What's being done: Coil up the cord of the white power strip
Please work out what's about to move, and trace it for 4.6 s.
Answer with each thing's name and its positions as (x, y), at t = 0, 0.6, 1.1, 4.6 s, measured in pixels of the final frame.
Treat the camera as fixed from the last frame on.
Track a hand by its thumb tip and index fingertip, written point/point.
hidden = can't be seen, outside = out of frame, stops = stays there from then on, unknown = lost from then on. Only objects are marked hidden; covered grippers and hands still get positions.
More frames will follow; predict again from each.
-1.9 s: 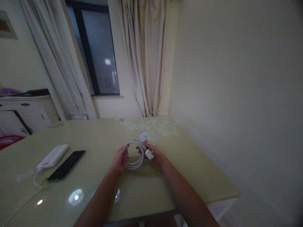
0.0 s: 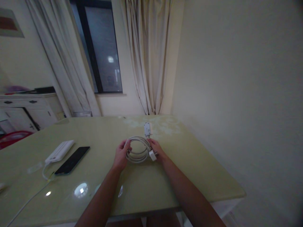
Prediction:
white power strip with cord: (147, 129) (188, 126) (195, 130) (264, 31)
left hand: (131, 141)/(131, 142) (131, 143)/(130, 143) (123, 145)/(124, 140) (51, 117)/(59, 117)
right hand: (146, 139)/(144, 143) (177, 130)/(174, 129) (183, 131)/(179, 130) (234, 20)/(207, 45)

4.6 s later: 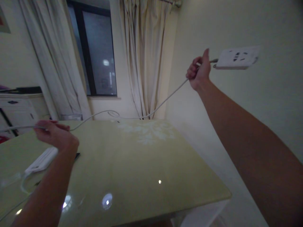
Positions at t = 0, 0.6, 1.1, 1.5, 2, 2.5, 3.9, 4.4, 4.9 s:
white power strip with cord: (238, 58) (146, 151) (153, 157) (156, 159) (155, 167) (152, 174) (79, 169) (111, 161) (126, 156)
left hand: (40, 121)/(49, 121) (125, 146)/(126, 150) (134, 156)/(138, 147) (135, 159)/(138, 147) (140, 156)/(142, 146) (137, 154)/(141, 149) unknown
right hand: (217, 44)/(196, 61) (129, 148)/(130, 154) (133, 150)/(135, 148) (137, 148)/(140, 147) (141, 146)/(144, 146) (132, 156)/(141, 146) (170, 138)/(169, 135) (157, 139)/(158, 145) (155, 140)/(154, 148)

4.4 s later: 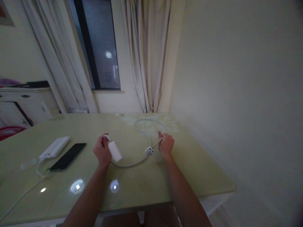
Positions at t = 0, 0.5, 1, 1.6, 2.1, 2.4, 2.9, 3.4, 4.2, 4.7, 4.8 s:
white power strip with cord: (115, 151) (129, 147) (138, 152) (156, 138) (150, 150) (150, 154) (151, 155) (151, 152) (148, 154) (147, 146) (145, 142)
left hand: (105, 137)/(108, 135) (113, 137)/(114, 135) (124, 139)/(122, 135) (135, 146)/(135, 146) (105, 144)/(111, 136) (111, 145)/(112, 140) (123, 148)/(114, 141) (119, 144)/(115, 140) (139, 155)/(135, 152) (133, 145)/(131, 149) (130, 144)/(129, 148)
right hand: (160, 132)/(161, 138) (158, 132)/(157, 141) (139, 144)/(138, 143) (157, 131)/(154, 132) (145, 142)/(144, 145) (145, 147)/(145, 150) (146, 147)/(146, 147) (162, 131)/(160, 130) (169, 130)/(162, 134) (154, 133)/(151, 138) (153, 133)/(151, 138)

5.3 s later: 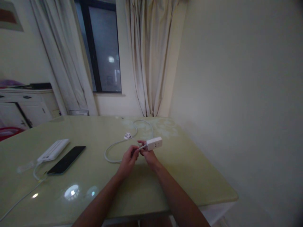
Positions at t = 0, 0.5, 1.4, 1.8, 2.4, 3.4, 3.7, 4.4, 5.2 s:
white power strip with cord: (154, 144) (154, 144) (153, 141) (146, 141) (137, 144) (137, 155) stops
left hand: (139, 150)/(140, 151) (136, 146)/(135, 154) (131, 144)/(130, 137) (136, 150)/(134, 138) (138, 156)/(142, 147) (128, 145)/(130, 148) (128, 145)/(131, 149) (129, 148)/(132, 149) (128, 150)/(134, 150)
right hand: (138, 150)/(137, 142) (140, 145)/(136, 148) (140, 145)/(136, 149) (140, 143)/(138, 152) (139, 146)/(139, 153) (135, 151)/(139, 150) (138, 150)/(140, 149) (135, 153)/(135, 149) (134, 155)/(136, 154)

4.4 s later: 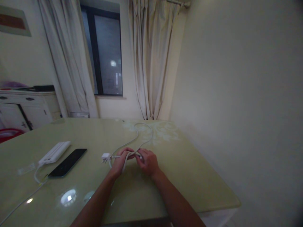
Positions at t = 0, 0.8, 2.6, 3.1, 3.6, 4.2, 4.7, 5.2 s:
white power strip with cord: (141, 158) (140, 160) (180, 109) (152, 149) (154, 153) (137, 175) (145, 182) (158, 162)
left hand: (130, 152)/(133, 152) (130, 153)/(135, 154) (42, 108)/(57, 108) (124, 141)/(125, 140) (125, 147)/(125, 148) (127, 148)/(125, 142) (128, 150)/(130, 148) (131, 149)/(126, 158)
right hand: (136, 157)/(136, 152) (135, 158)/(137, 158) (186, 103)/(185, 103) (150, 142)/(149, 141) (154, 143)/(151, 143) (139, 153)/(134, 155) (140, 152)/(140, 167) (159, 138)/(159, 149)

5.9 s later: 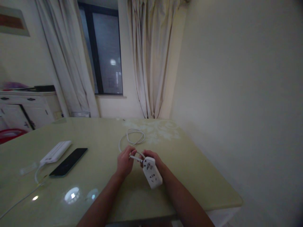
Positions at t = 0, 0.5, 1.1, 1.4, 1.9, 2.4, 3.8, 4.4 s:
white power strip with cord: (153, 175) (158, 158) (157, 138) (158, 136) (141, 137) (136, 140) (132, 144) (132, 149)
left hand: (135, 150)/(135, 154) (134, 150)/(135, 156) (146, 156)/(144, 156) (146, 157)/(142, 154) (144, 154)/(146, 154) (141, 153)/(141, 163) (138, 152)/(144, 148) (144, 159)/(144, 148)

